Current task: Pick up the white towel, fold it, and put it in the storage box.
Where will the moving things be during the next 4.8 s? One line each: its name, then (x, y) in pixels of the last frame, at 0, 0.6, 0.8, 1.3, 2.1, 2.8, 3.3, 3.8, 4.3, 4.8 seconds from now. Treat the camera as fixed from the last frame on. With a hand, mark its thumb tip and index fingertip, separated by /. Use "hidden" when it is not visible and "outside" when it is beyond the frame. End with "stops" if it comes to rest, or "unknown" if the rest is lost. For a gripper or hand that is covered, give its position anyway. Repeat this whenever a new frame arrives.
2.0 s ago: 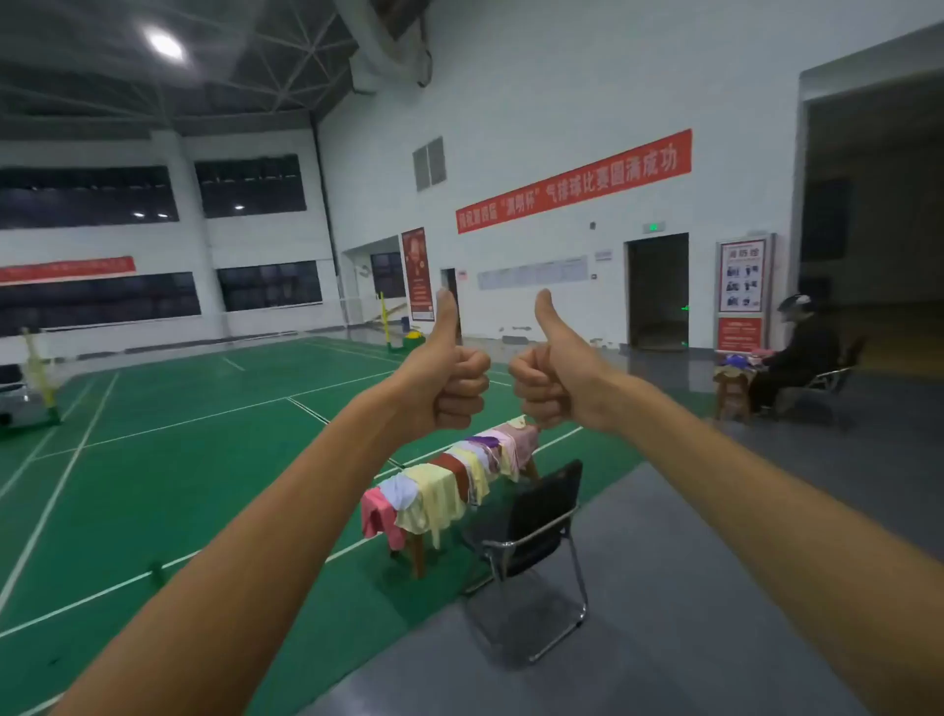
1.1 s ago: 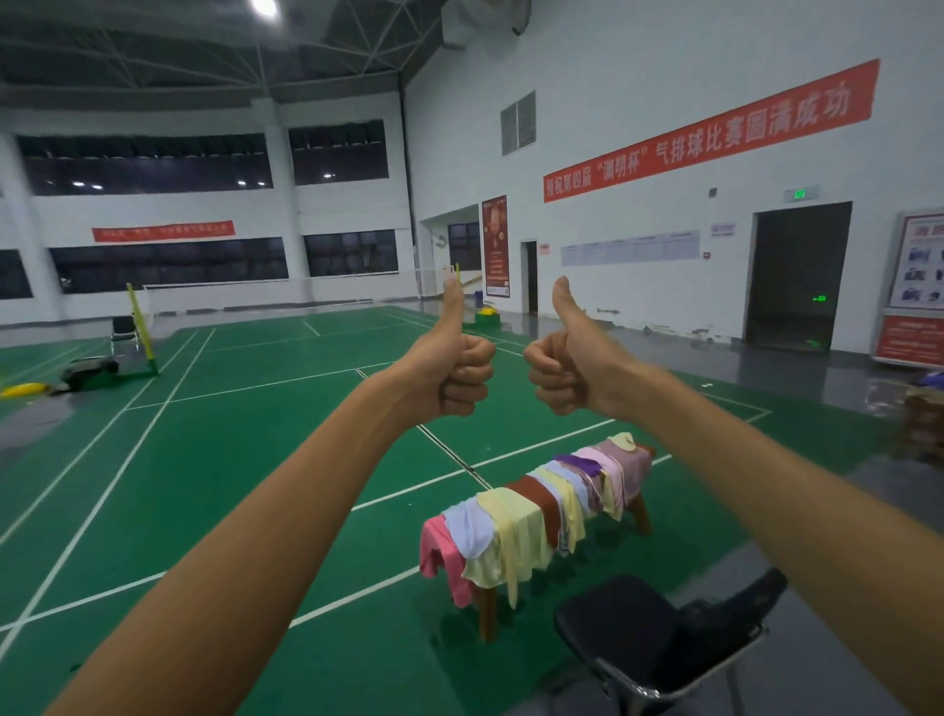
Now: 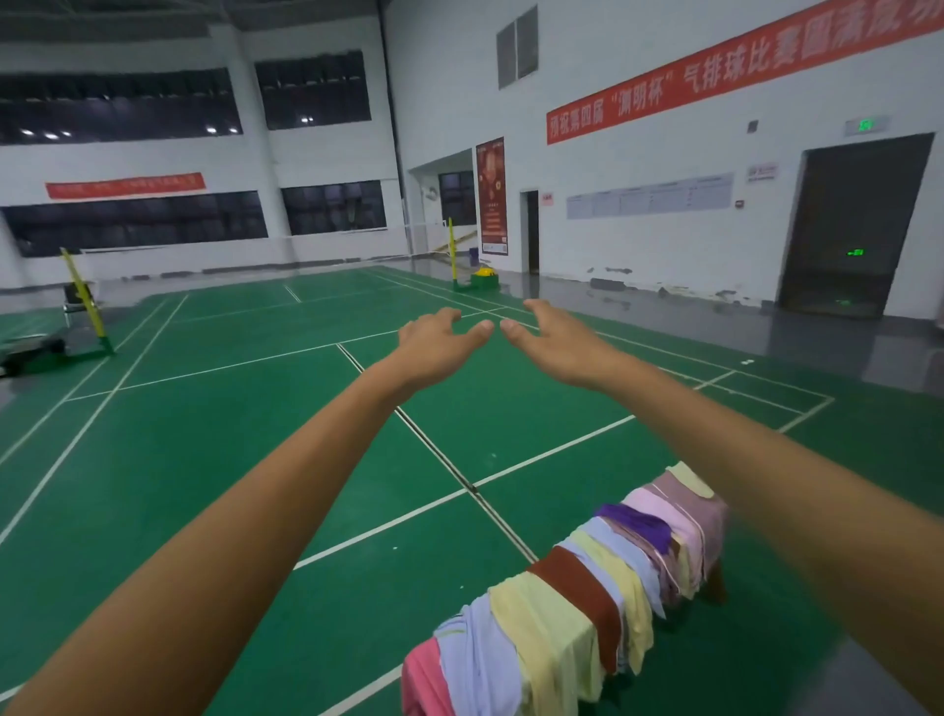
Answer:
white towel with thin stripes: (479, 657) (479, 657) (479, 657) (479, 657) (479, 657) (479, 657) (485, 685) (468, 676) (468, 674) (452, 612)
left hand: (491, 319)/(459, 314) (492, 319)/(476, 310) (506, 330)/(492, 327) (504, 371)/(489, 372) (472, 522)/(453, 526) (491, 616)/(482, 620) (498, 645)/(491, 644) (468, 661)/(466, 664) (458, 649)/(459, 649) (452, 573)/(462, 578)
right hand: (497, 320)/(524, 298) (495, 323)/(514, 306) (501, 336)/(523, 321) (493, 386)/(502, 367) (477, 519)/(467, 496) (502, 618)/(486, 597) (516, 649)/(498, 635) (504, 641)/(486, 630) (505, 634)/(500, 628) (488, 616)/(487, 632)

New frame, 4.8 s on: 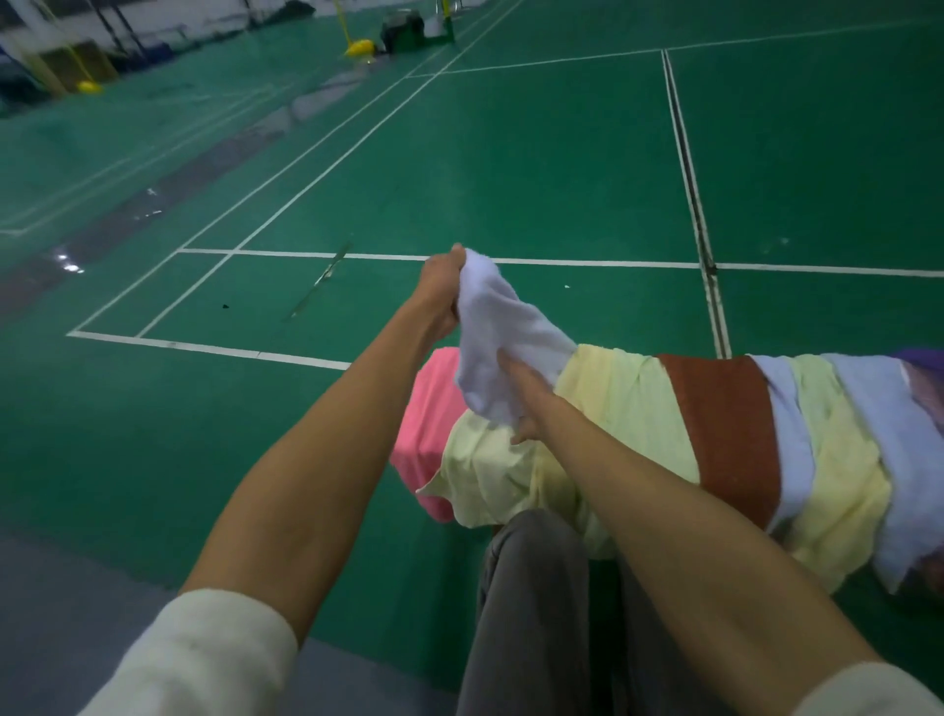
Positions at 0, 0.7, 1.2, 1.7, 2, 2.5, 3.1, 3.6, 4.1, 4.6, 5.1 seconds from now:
white towel with thin stripes: (499, 337) (519, 328) (517, 354) (516, 271) (520, 250) (534, 249) (545, 245) (561, 297) (581, 268) (581, 268) (599, 283)
left hand: (461, 252)/(477, 272) (497, 201)/(501, 203) (525, 158)/(535, 151) (545, 122)/(533, 77) (484, 172)/(488, 110) (438, 161)/(432, 144) (437, 123)/(431, 116) (478, 182)/(483, 158) (457, 153)/(477, 139) (465, 151)/(464, 160) (483, 148)/(484, 160)
right hand: (494, 348)/(505, 376) (490, 213)/(499, 212) (601, 183)/(570, 200) (513, 286)/(508, 332) (561, 226)/(562, 224) (663, 119)/(690, 96) (723, 54)/(720, 55) (710, 136)/(716, 140) (775, 177)/(761, 181) (770, 133)/(784, 139) (758, 198)/(773, 191)

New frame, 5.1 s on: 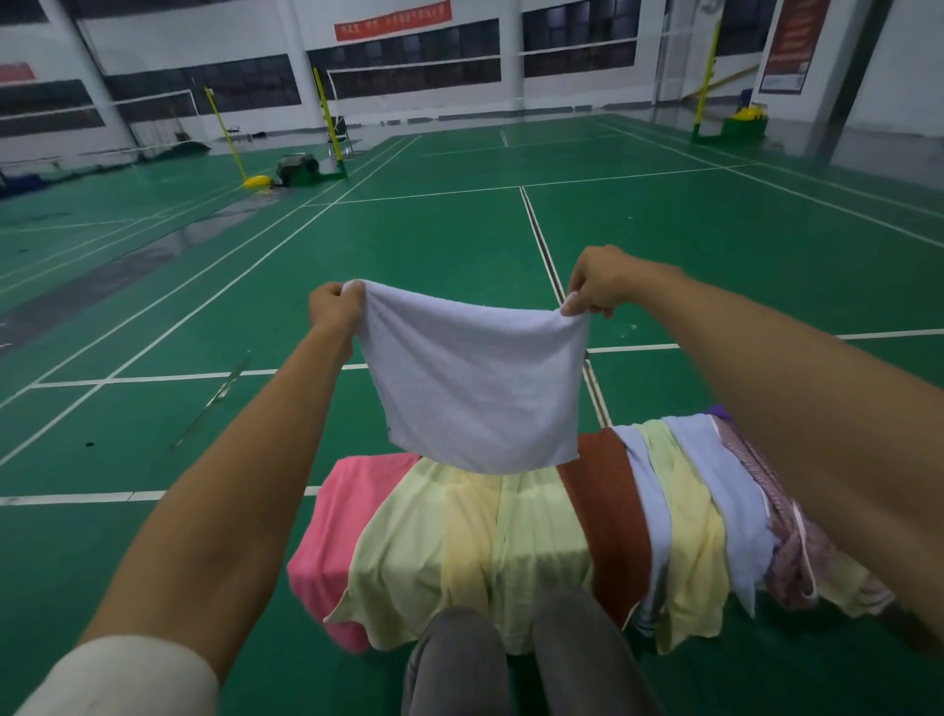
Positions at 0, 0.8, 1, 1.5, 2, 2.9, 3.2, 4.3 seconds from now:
white towel with thin stripes: (478, 381) (489, 382) (488, 382) (487, 373) (515, 528) (516, 507) stops
left hand: (359, 286)/(361, 295) (371, 309)/(361, 316) (381, 302)/(375, 310) (384, 326)/(385, 332) (412, 521)/(406, 524) (419, 461)/(406, 468) (412, 449)/(401, 456) (439, 497)/(425, 500)
right hand: (567, 313)/(577, 308) (600, 290)/(597, 292) (595, 299)/(591, 298) (595, 326)/(595, 319) (648, 503)/(640, 503) (625, 462)/(618, 456) (616, 449)/(609, 445) (416, 548)/(425, 522)

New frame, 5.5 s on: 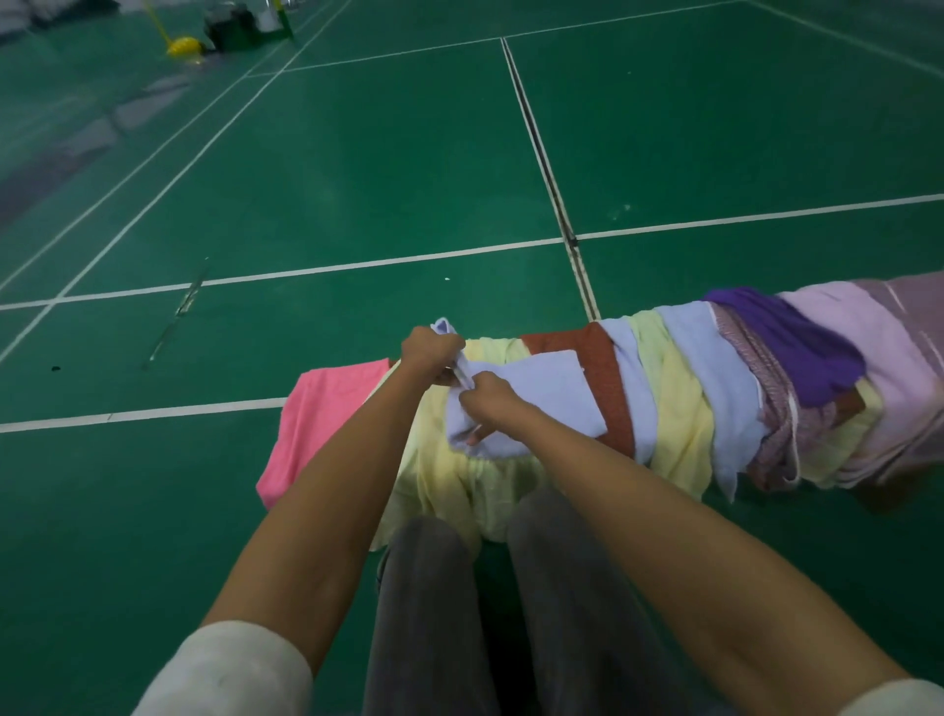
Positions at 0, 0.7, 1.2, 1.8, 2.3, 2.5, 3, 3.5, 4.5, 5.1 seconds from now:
white towel with thin stripes: (519, 396) (552, 405) (541, 403) (519, 347) (473, 369) (446, 345) (308, 189) outside hidden hidden
left hand: (463, 347)/(452, 354) (569, 361)/(555, 372) (523, 390)/(508, 404) (493, 326)/(495, 354) (448, 338)/(445, 352) (425, 322)/(418, 333) (272, 158)/(268, 191) outside unknown
right hand: (466, 395)/(463, 401) (598, 415)/(596, 420) (558, 392)/(580, 390) (543, 358)/(546, 356) (493, 335)/(495, 344) (463, 318)/(465, 324) (326, 144)/(331, 158) outside unknown

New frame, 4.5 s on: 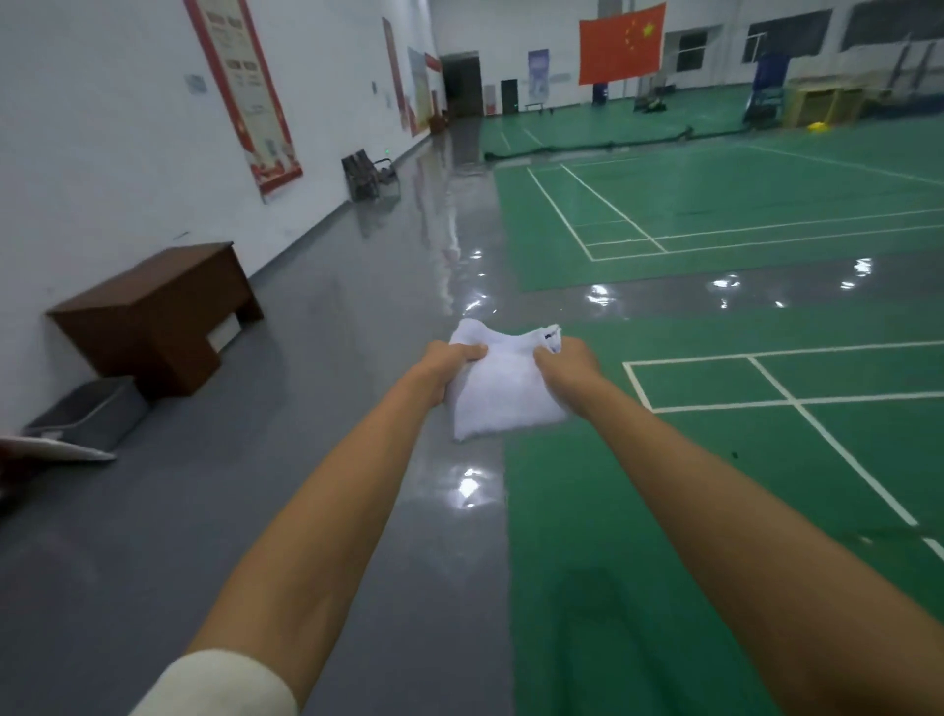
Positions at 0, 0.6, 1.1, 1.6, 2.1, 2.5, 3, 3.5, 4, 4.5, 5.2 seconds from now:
white towel with thin stripes: (504, 381) (356, 324) (237, 288) (187, 263) (140, 256) (81, 262) (48, 264) (15, 274) outside (30, 367) (86, 427)
left hand: (488, 350)/(463, 357) (335, 302)/(311, 319) (213, 272)/(196, 290) (167, 247)/(152, 263) (121, 242)/(108, 256) (63, 249)/(53, 262) (27, 253)/(20, 263) outside outside (16, 369)/(15, 379) (69, 428)/(66, 436)
right hand: (543, 354)/(541, 361) (372, 296)/(374, 304) (245, 263)/(249, 269) (193, 241)/(200, 243) (147, 240)/(150, 244) (89, 245)/(93, 250) (50, 246)/(54, 251) (17, 258)/(21, 263) outside (27, 356)/(32, 359) (88, 421)/(89, 424)

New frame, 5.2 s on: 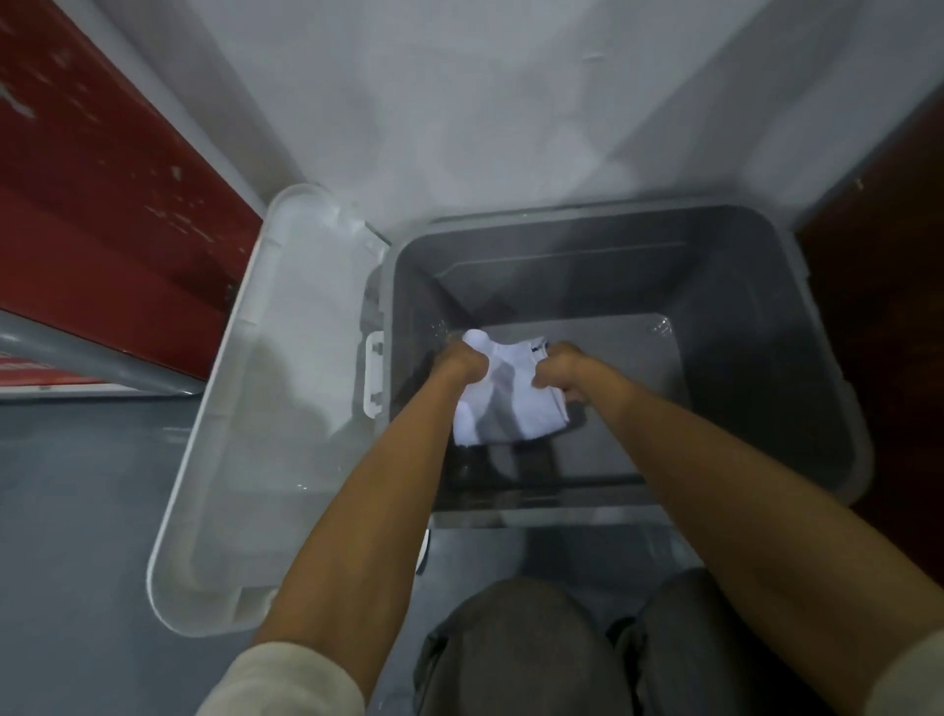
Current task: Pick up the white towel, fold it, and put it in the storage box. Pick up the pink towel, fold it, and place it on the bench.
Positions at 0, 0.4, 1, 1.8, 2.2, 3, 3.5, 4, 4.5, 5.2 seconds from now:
white towel with thin stripes: (509, 391) (497, 362) (488, 362) (490, 329) (490, 329) hidden hidden hidden hidden hidden
left hand: (476, 356)/(463, 353) (480, 351)/(459, 319) (479, 395)/(469, 334) (472, 384)/(476, 305) outside unknown
right hand: (535, 384)/(541, 371) (519, 356)/(531, 332) (503, 397)/(494, 329) (496, 375)/(511, 315) unknown

